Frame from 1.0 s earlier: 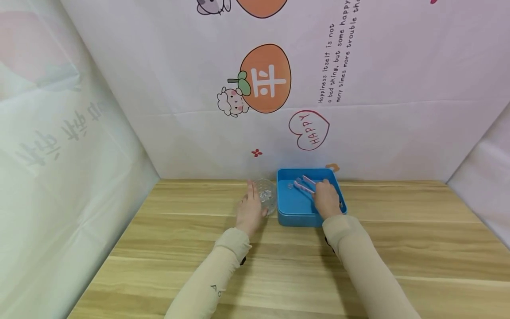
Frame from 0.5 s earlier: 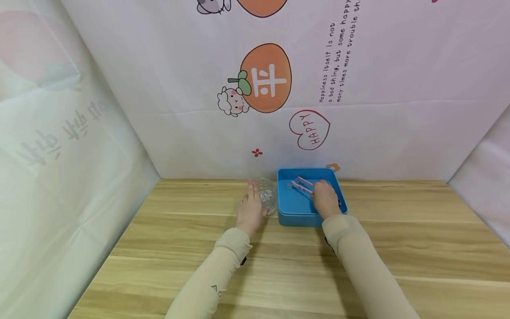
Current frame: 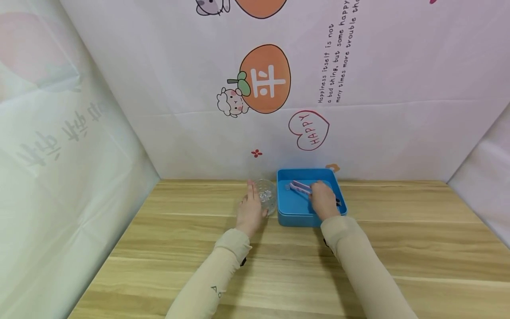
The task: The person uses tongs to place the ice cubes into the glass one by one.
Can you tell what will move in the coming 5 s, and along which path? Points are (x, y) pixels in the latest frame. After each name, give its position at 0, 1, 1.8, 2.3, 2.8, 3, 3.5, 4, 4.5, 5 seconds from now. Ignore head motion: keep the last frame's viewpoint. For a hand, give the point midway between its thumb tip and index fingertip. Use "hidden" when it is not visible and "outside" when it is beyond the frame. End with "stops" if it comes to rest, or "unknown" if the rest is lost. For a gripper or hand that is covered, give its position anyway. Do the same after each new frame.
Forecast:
pink tongs: (302, 188) (308, 186) (308, 183) (298, 185) (285, 191) (283, 193) (282, 193) (288, 184) (298, 180) (299, 189)
clear ice cube: (292, 184) (297, 183) (293, 177) (281, 179) (269, 187) (267, 189) hidden hidden hidden hidden
right hand: (315, 191) (321, 191) (324, 189) (314, 191) (300, 196) (297, 197) (296, 197) (301, 189) (311, 185) (311, 194)

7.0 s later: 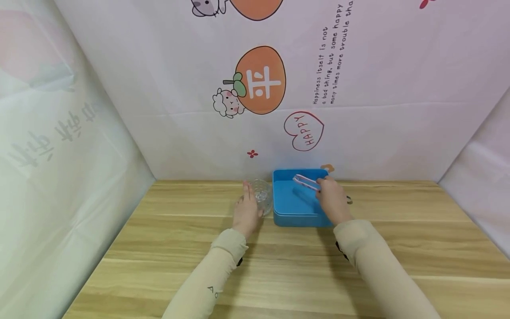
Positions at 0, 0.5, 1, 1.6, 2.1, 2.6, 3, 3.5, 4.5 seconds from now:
pink tongs: (308, 183) (304, 178) (289, 182) (278, 192) (278, 195) (279, 194) (280, 193) (285, 188) (344, 176)
clear ice cube: (296, 178) (290, 174) (274, 177) (263, 188) (263, 191) hidden hidden hidden hidden
right hand: (322, 187) (319, 184) (304, 188) (293, 197) (292, 200) (293, 200) (293, 201) (298, 196) (357, 185)

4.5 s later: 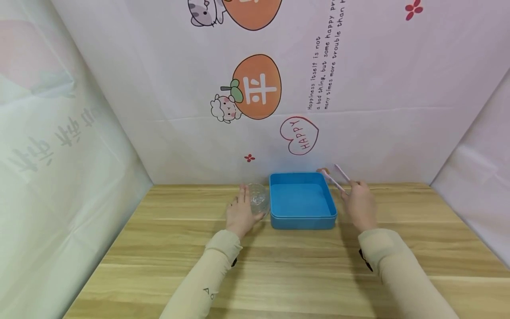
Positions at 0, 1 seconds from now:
pink tongs: (339, 179) (357, 203)
right hand: (351, 187) (365, 209)

